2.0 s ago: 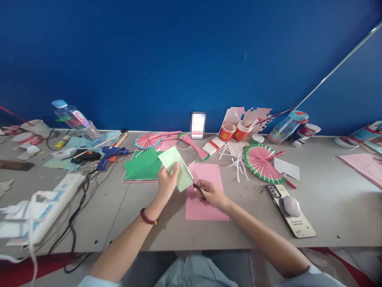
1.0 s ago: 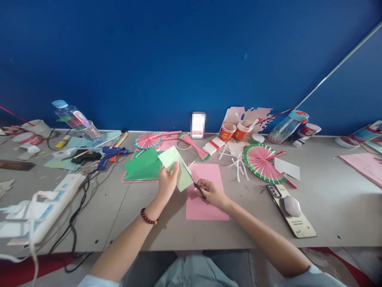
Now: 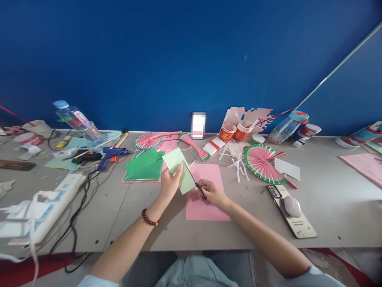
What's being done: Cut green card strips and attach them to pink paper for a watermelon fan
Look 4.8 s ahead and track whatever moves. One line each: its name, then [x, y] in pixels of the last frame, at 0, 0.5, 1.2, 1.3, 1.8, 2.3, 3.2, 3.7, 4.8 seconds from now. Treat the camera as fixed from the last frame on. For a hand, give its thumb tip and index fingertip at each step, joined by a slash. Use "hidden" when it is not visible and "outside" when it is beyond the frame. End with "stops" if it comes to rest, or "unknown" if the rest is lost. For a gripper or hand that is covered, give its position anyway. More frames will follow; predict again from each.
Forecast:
light green card: [179, 168] [182, 170] [182, 170] [182, 171] [181, 171] [182, 170] [188, 177] [188, 177] [185, 174]
black-handled scissors: [197, 185] [198, 185] [197, 184] [197, 184] [197, 184] [197, 184] [199, 181] [199, 180] [203, 177]
left hand: [183, 166]/[182, 172] [188, 168]/[186, 177] [188, 168]/[184, 178] [188, 168]/[184, 178] [184, 167]/[179, 179] [187, 168]/[181, 180] [194, 173]/[188, 184] [193, 173]/[190, 184] [188, 169]/[185, 179]
right hand: [194, 187]/[199, 191] [194, 187]/[200, 190] [194, 186]/[200, 189] [194, 186]/[200, 189] [194, 187]/[200, 189] [193, 187]/[199, 190] [196, 182]/[201, 188] [196, 182]/[202, 187] [202, 175]/[201, 184]

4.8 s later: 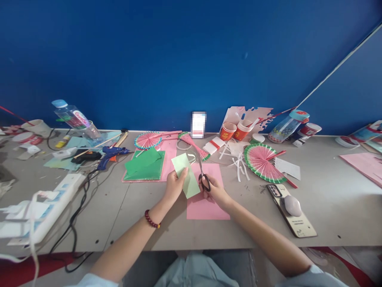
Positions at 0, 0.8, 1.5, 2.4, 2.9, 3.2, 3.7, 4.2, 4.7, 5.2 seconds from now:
light green card: [186, 174] [156, 160] [153, 138] stops
black-handled scissors: [203, 177] [205, 173] [208, 171] [206, 173] [206, 173] [207, 173] [204, 178] [205, 178] [218, 168] [209, 172]
dark green card: [143, 161] [143, 161] [143, 161] [143, 161] [153, 160] [170, 161] [191, 197] [200, 190] [203, 167] [190, 159]
left hand: [188, 169]/[186, 178] [154, 157]/[155, 161] [157, 141]/[154, 140] [145, 160]/[142, 156] [143, 163]/[142, 157] [152, 165]/[157, 160] [182, 188]/[187, 192] [183, 178]/[188, 176] [193, 168]/[194, 167] [184, 166]/[183, 172]
right hand: [202, 175]/[202, 183] [202, 176]/[206, 181] [205, 173]/[208, 178] [203, 174]/[207, 180] [203, 175]/[207, 181] [201, 180]/[206, 180] [198, 192]/[201, 184] [198, 190]/[204, 183] [206, 176]/[213, 172] [201, 178]/[207, 178]

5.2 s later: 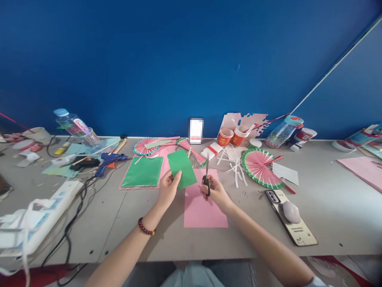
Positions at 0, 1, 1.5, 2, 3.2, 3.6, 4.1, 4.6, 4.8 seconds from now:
black-handled scissors: [207, 178] [194, 189] stops
dark green card: [182, 168] [177, 170] [175, 168] [175, 169] [176, 170] [175, 168] [175, 168] [175, 166] [176, 169]
right hand: [199, 185]/[205, 184] [193, 195]/[195, 195] stops

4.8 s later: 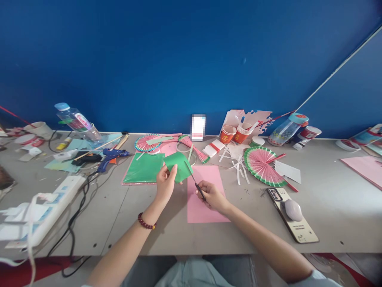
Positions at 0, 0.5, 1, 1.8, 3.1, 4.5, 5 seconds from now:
dark green card: [178, 166] [177, 161] [184, 165] [183, 166] [182, 165] [188, 168] [188, 168]
left hand: [178, 165]/[177, 171] [180, 166]/[178, 172] [186, 170]/[185, 174] [186, 171]/[185, 174] [185, 170]/[184, 175] [191, 175]/[191, 175] [189, 175]/[188, 179]
right hand: [194, 190]/[199, 192] [194, 189]/[200, 192] [195, 186]/[200, 190] [195, 186]/[201, 190] [196, 186]/[201, 189] [198, 183]/[202, 188] [198, 183]/[203, 188]

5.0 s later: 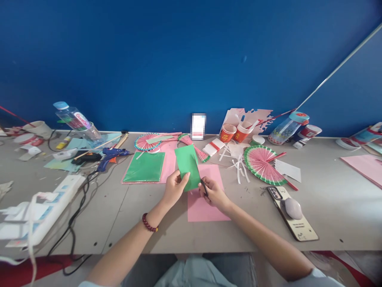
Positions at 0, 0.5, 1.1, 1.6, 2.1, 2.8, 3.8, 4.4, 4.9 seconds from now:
dark green card: [188, 167] [188, 167] [188, 167] [188, 167] [191, 169] [191, 170] [191, 170] [194, 172] [194, 172]
left hand: [189, 174]/[188, 178] [190, 174]/[188, 177] [190, 174]/[188, 178] [190, 174]/[188, 178] [192, 176]/[190, 180] [192, 177]/[190, 181] [192, 176]/[190, 181] [195, 180]/[192, 184] [195, 180]/[192, 184]

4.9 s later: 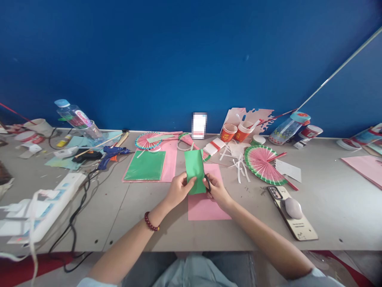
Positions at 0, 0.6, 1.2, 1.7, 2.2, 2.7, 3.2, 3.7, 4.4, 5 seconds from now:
black-handled scissors: [205, 176] [206, 176] [204, 175] [198, 182] [196, 184] stops
dark green card: [195, 171] [196, 171] [187, 165] [175, 158] stops
left hand: [196, 178]/[193, 183] [197, 179]/[195, 182] [190, 171]/[189, 173] [179, 164]/[175, 173] stops
right hand: [202, 177]/[206, 182] [203, 176]/[205, 182] [202, 176]/[203, 182] [195, 185]/[199, 189] [195, 188]/[199, 191] stops

